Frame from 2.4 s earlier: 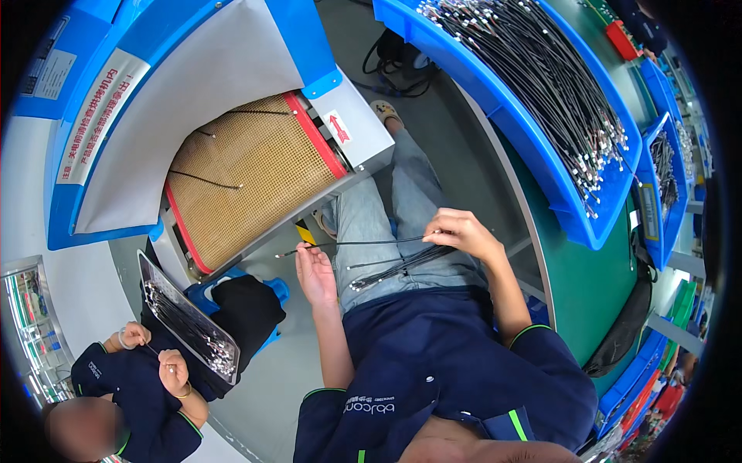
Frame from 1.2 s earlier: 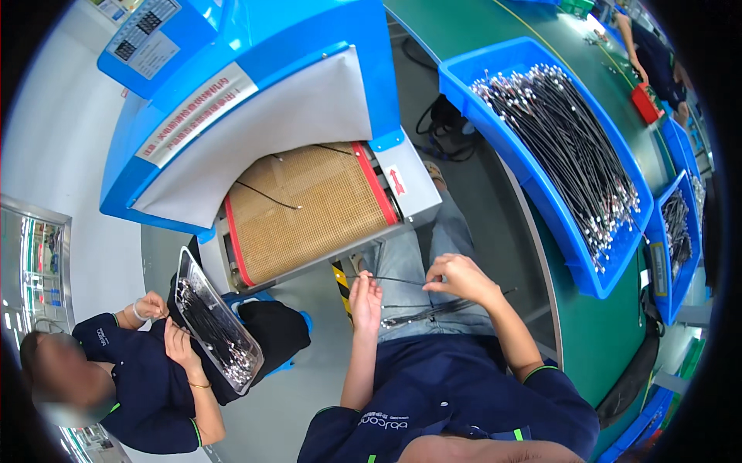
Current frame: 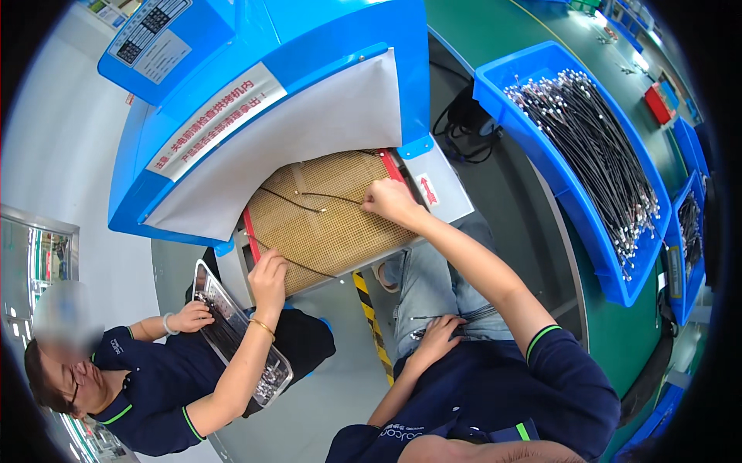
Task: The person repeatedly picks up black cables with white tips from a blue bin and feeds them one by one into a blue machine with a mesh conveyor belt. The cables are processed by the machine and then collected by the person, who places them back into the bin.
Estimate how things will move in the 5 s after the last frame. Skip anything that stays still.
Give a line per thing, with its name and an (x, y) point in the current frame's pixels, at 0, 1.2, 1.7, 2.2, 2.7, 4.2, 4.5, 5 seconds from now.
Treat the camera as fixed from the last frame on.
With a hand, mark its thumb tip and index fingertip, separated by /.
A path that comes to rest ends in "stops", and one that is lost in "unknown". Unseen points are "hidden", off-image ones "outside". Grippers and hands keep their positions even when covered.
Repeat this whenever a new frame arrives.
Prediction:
black cable with white tips: (342, 199) (337, 176) stops
small bunch of black cables: (454, 323) (470, 323) (476, 321) (470, 309) (462, 306) (623, 163) hidden hidden
left hand: (460, 339)/(463, 321) (456, 327)/(446, 324) (454, 325)/(449, 311) (431, 298)/(427, 287) (401, 275)/(412, 264) (428, 284)/(430, 283) (425, 277)/(426, 275) (436, 294)/(438, 290)
right hand: (364, 208)/(369, 203) (473, 330)/(471, 317) (478, 327)/(480, 321) (483, 321)/(487, 316) (453, 317)/(455, 315) (605, 161)/(619, 164) (583, 182)/(612, 156) (586, 204)/(589, 203)

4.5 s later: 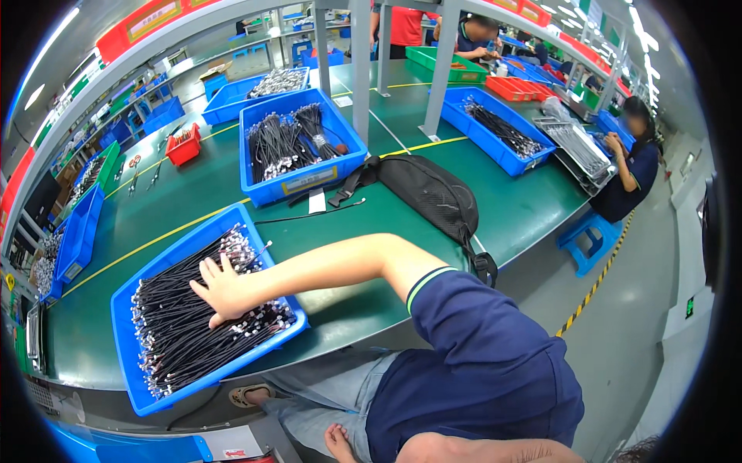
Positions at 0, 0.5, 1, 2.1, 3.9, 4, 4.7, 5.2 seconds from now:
black cable with white tips: hidden hidden hidden (288, 445) (305, 409) (305, 409) (304, 412) (301, 445)
left hand: (330, 427)/(331, 423) (341, 427)/(338, 424) (349, 427)/(346, 423) outside/(289, 454) (324, 448)/(319, 451) (324, 449)/(318, 451) (324, 457)/(318, 459) outside
right hand: (213, 329)/(193, 281) (227, 338)/(227, 332) (216, 310)/(222, 306) (301, 427)/(282, 440) (319, 443)/(312, 442) (319, 444)/(312, 442) (318, 444)/(313, 441) (300, 403)/(295, 400)

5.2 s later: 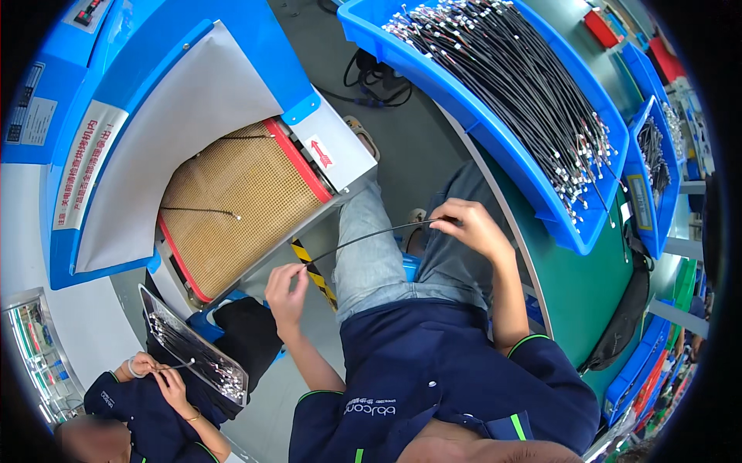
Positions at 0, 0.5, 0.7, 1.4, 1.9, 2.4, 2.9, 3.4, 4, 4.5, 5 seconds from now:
black cable with white tips: (369, 235) (360, 233) (360, 246) (353, 249) (352, 250) (336, 239) (256, 192) (254, 181) (241, 166) stops
left hand: (302, 269)/(300, 265) (290, 277)/(287, 274) (290, 284)/(287, 281) (282, 288)/(280, 285) (279, 287)/(276, 284) (268, 272)/(265, 268) (203, 208)/(201, 206) (208, 183)/(205, 179) (264, 221)/(258, 208) (340, 257)/(341, 246) (340, 256)/(342, 244)
right hand: (434, 228)/(435, 218) (434, 228)/(434, 219) (434, 236)/(436, 227) (427, 233)/(427, 223) (427, 234)/(429, 228) (413, 227)/(416, 222) (322, 199)/(325, 193) (307, 196)/(310, 190) (426, 135)/(430, 118) (502, 128)/(512, 129) (548, 117)/(557, 124)

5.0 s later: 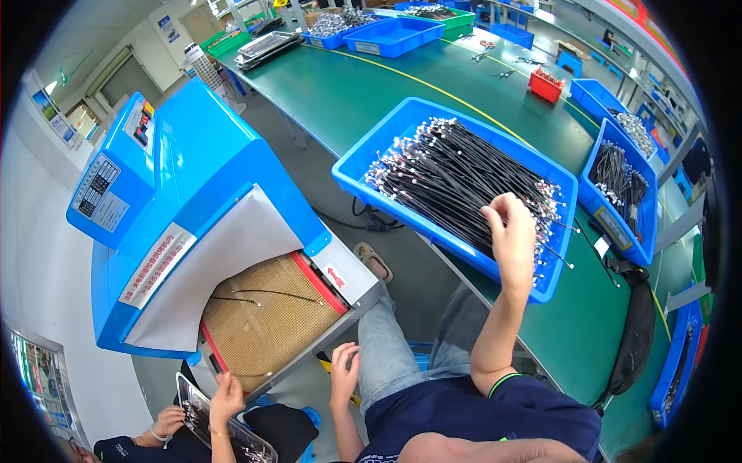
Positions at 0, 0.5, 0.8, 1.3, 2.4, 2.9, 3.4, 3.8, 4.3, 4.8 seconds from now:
black cable with white tips: hidden (409, 233) (440, 252) hidden hidden hidden hidden hidden hidden hidden
left hand: (358, 356)/(359, 347) (332, 315)/(334, 300) (430, 326)/(416, 316) (407, 341)/(404, 328) (383, 351)/(375, 351) (356, 405)/(350, 406) (370, 454)/(361, 455) (292, 461)/(281, 460) (176, 442)/(168, 432) (178, 448)/(173, 436)
right hand: (486, 209)/(495, 211) (439, 271)/(440, 261) (461, 272)/(461, 258) (510, 229)/(520, 204) (376, 332)/(370, 325) (393, 360)/(392, 361) (366, 363)/(370, 361) (356, 354)/(361, 352) (361, 352)/(368, 352) (366, 353)/(373, 353)

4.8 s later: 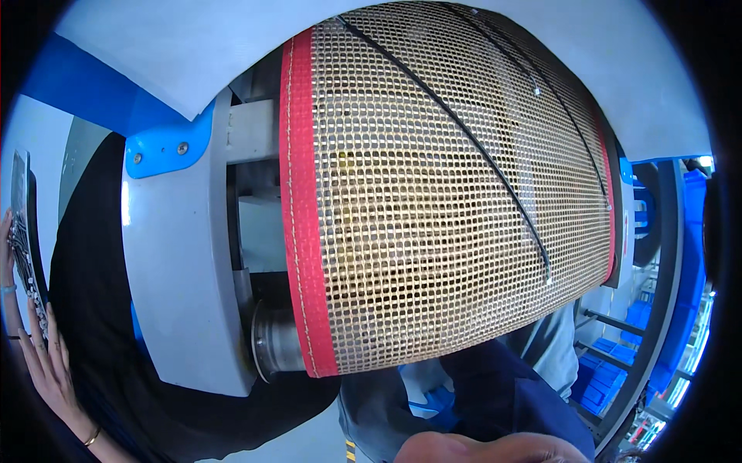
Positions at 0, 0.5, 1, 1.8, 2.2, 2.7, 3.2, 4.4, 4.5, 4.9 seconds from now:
black cable with white tips: hidden (441, 285) (519, 281) (680, 347) hidden hidden hidden hidden hidden hidden
left hand: (47, 337)/(41, 310) (418, 434)/(412, 431) (467, 366)/(457, 360) (479, 329)/(473, 319) (492, 337)/(488, 327) (511, 385)/(500, 381) (513, 374)/(500, 370) (515, 346)/(507, 343) stops
right hand: (388, 267)/(392, 271) (438, 302)/(439, 306) (518, 288)/(513, 289) (677, 359)/(673, 352) unknown

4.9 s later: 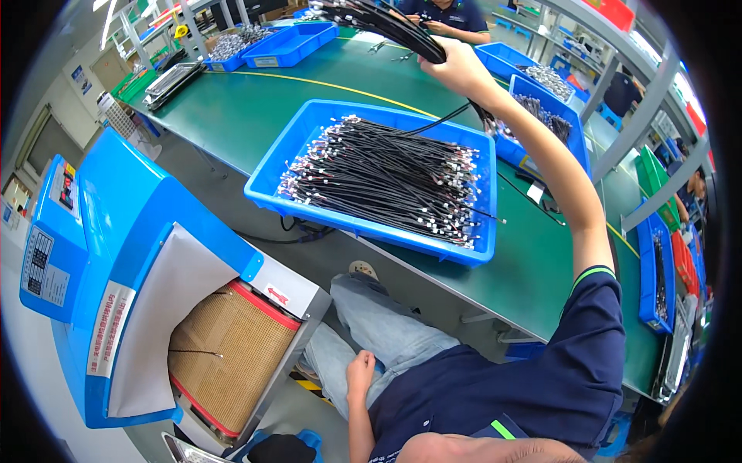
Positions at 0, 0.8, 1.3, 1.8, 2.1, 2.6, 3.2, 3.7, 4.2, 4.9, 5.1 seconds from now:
thick bundle of black cables: (431, 51) (398, 19) (421, 77) (416, 148) (370, 98) (260, 215) (277, 314) (304, 315) (309, 332) (367, 353) (373, 347)
left hand: (373, 354)/(371, 356) (363, 331)/(367, 330) (438, 172)/(458, 178) (419, 139)/(422, 128) (274, 118)/(281, 97) (234, 251)/(234, 237) (312, 343)/(325, 336) (326, 340)/(339, 331) (343, 340)/(357, 326) (339, 334)/(335, 335) (357, 328)/(352, 328)
right hand: (423, 62)/(426, 59) (381, 34)/(383, 31) (418, 97)/(420, 89) (421, 173)/(423, 150) (365, 120)/(371, 106) (244, 236)/(250, 231) (286, 335)/(279, 314) (300, 338)/(299, 327) (329, 349)/(323, 336) (391, 363)/(384, 357) (328, 299)/(306, 292)

